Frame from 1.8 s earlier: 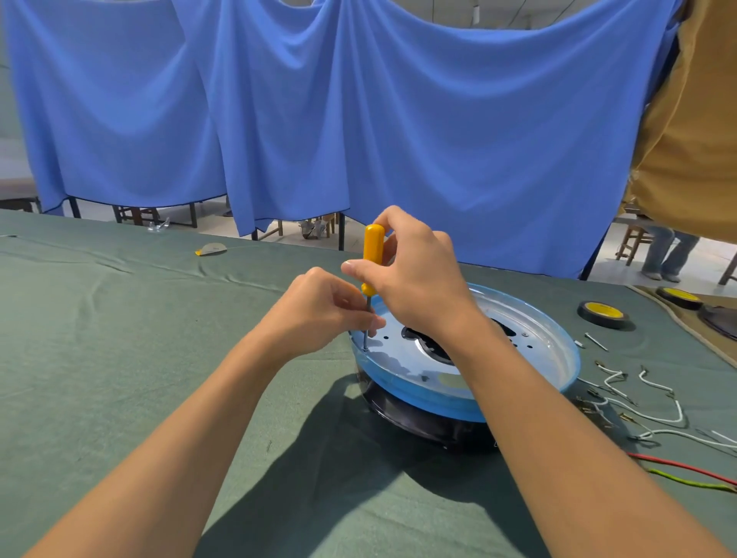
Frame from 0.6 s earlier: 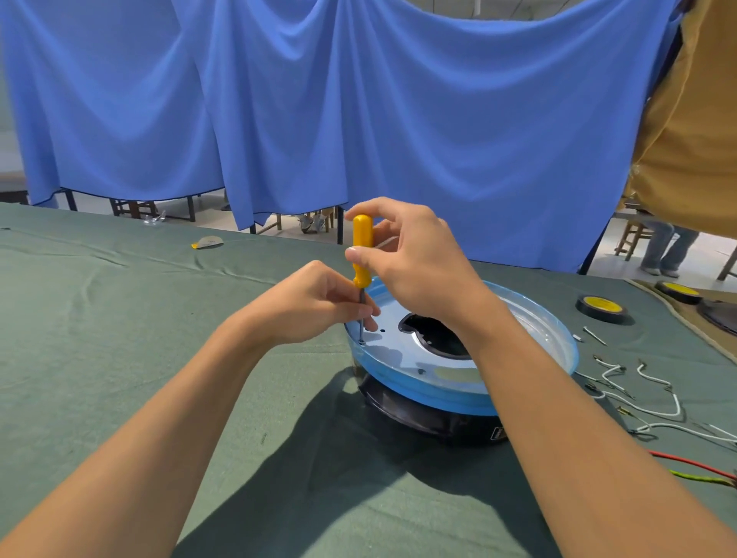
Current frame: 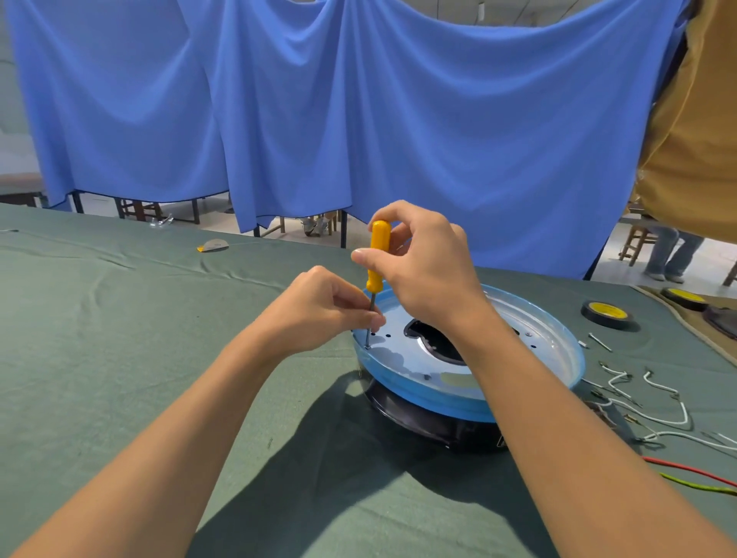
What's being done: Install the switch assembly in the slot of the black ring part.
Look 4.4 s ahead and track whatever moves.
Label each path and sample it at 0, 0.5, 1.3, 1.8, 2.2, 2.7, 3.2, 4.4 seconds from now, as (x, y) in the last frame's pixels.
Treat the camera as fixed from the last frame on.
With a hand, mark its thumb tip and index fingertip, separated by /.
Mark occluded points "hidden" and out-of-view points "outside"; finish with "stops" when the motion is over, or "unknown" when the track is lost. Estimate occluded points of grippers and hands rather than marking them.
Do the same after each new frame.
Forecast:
right hand: (350, 247)/(365, 229) (343, 246)/(368, 239) (354, 245)/(359, 232) (347, 249)/(369, 238) (354, 243)/(364, 229) (344, 247)/(358, 214) (346, 246)/(359, 223) (353, 244)/(363, 230)

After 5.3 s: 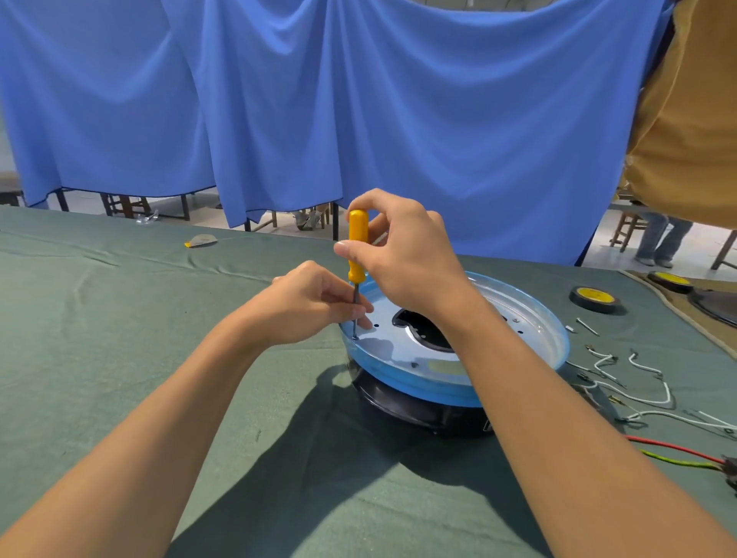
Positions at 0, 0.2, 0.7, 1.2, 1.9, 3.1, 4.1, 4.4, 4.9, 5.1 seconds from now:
yellow-handled screwdriver: (357, 267) (359, 266) (360, 266) (354, 268) (389, 247) (367, 268) (360, 273) (367, 271) (354, 272) (349, 271)
left hand: (367, 311)/(376, 318) (374, 307)/(370, 318) (374, 307)/(372, 311) (373, 305)/(372, 315) (351, 314)/(341, 330) (347, 311)/(347, 332) stops
right hand: (333, 239)/(343, 219) (330, 234)/(351, 221) (334, 235)/(345, 216) (343, 234)/(339, 208) (379, 207)/(391, 210) (348, 228)/(356, 220) (346, 222)/(361, 224) (355, 237)/(360, 218) (338, 251)/(355, 259) (330, 230)/(346, 241)

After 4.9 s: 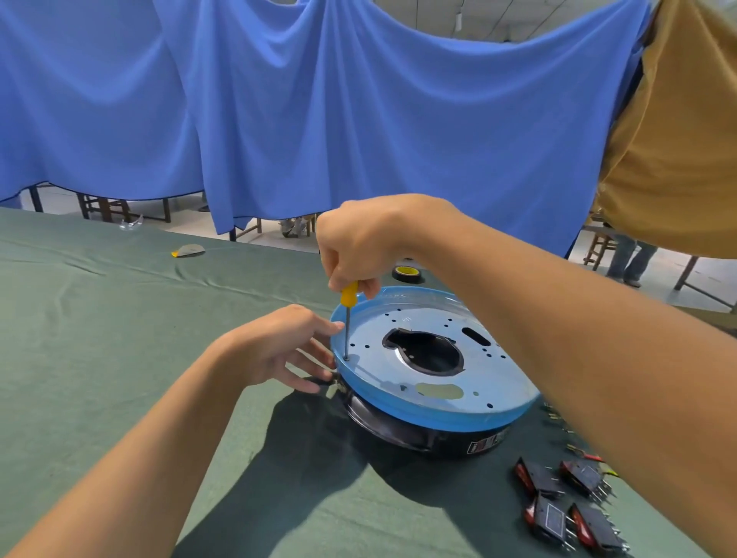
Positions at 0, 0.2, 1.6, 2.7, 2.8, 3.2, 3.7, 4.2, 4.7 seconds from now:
right hand: (334, 276)/(351, 284) (327, 254)/(343, 267) (337, 269)/(355, 260) (330, 275)/(354, 248) (346, 270)/(353, 252) (328, 271)/(355, 252) (348, 269)/(341, 235) (329, 268)/(352, 256) (347, 281)/(358, 275)

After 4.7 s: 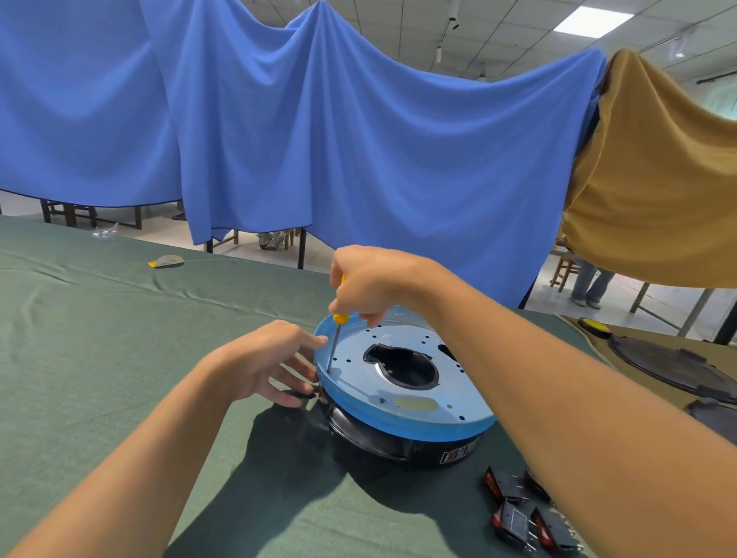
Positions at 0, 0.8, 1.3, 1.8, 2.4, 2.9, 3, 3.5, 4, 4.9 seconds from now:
yellow-handled screwdriver: (341, 316) (345, 316) (422, 297) (388, 303) (492, 263) (535, 265) (538, 270) (530, 312) (484, 335) (462, 344)
blue metal plate with black ring housing: (409, 381) (409, 381) (410, 381) (418, 377) (400, 325) (382, 274) (384, 291) (390, 355) (378, 359) (361, 363)
left hand: (323, 343)/(320, 364) (324, 345)/(322, 366) (330, 364)/(327, 367) (327, 353)/(328, 354) (324, 281)/(304, 249) (337, 303)/(375, 266) (335, 323)/(378, 290) (371, 368)/(397, 356) (369, 422)/(389, 349) (401, 378)/(379, 360)
right hand: (333, 299)/(344, 293) (336, 292)/(343, 293) (420, 287)/(417, 310) (387, 298)/(374, 313) (489, 257)/(474, 268) (531, 261)/(515, 267) (533, 265)/(519, 269) (528, 306)/(509, 317) (481, 331)/(468, 339) (461, 341)/(445, 353)

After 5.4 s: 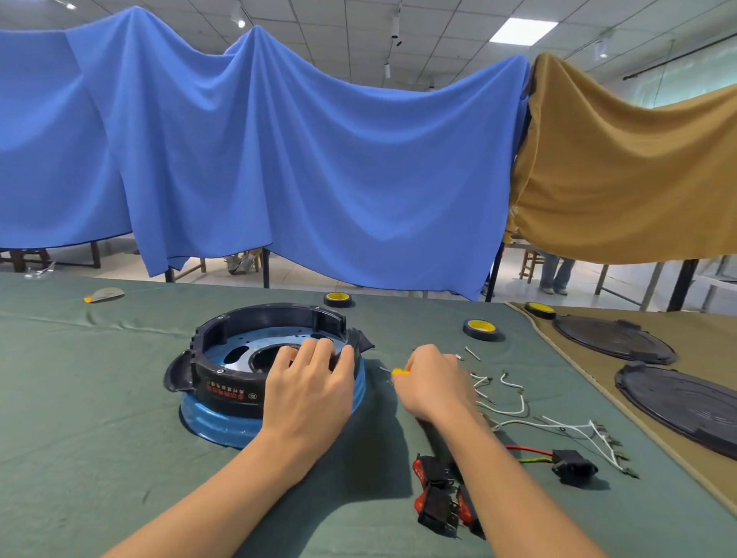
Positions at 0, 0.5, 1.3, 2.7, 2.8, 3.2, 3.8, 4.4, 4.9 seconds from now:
yellow-handled screwdriver: (401, 373) (392, 399) stops
long silver bolt: (473, 353) (473, 353) (473, 353) (473, 353) (473, 353) (473, 353) (463, 359) (454, 364) (403, 352)
small silver nut: (459, 357) hidden hidden (345, 343) (345, 344) (344, 350) hidden hidden hidden
left hand: (328, 372)/(333, 366) (325, 370)/(332, 362) (337, 368)/(328, 356) (333, 372)/(319, 377) (334, 372)/(320, 376) (335, 370)/(320, 373) (332, 380)/(334, 346) (349, 399)/(333, 348) (348, 407)/(329, 359)
right hand: (404, 375)/(411, 377) (445, 343)/(441, 350) (462, 361)/(445, 364) (351, 339)/(342, 335) (352, 340)/(341, 336) (366, 336)/(344, 345) (448, 359)/(466, 357) (464, 363)/(460, 349) (413, 351)/(400, 347)

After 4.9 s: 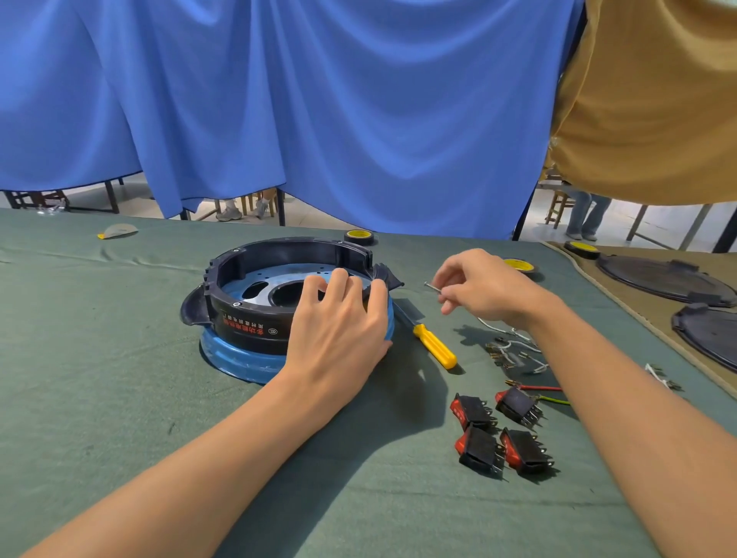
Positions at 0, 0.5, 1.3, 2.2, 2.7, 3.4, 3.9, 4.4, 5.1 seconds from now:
blue metal plate with black ring housing: (294, 308) (295, 304) (297, 297) (332, 228) (372, 292) (354, 350) (350, 356) (355, 356) (363, 356)
long silver bolt: (435, 289) (392, 259) (404, 245) (422, 151) (340, 162) (301, 260) (252, 276) (252, 286) (250, 289)
left hand: (376, 345)/(356, 295) (388, 320)/(360, 289) (374, 327)/(347, 263) (294, 105)/(295, 150) (292, 172)/(311, 215) (265, 273)/(284, 312) (263, 271)/(289, 310) (265, 269)/(290, 309) (267, 267)/(299, 311)
right hand: (448, 288)/(432, 284) (394, 273)/(392, 250) (403, 262)/(396, 236) (422, 176)/(418, 152) (361, 182)/(358, 181) (334, 254)/(323, 258) (286, 256)/(273, 265) (283, 271)/(266, 276) (281, 277)/(268, 279)

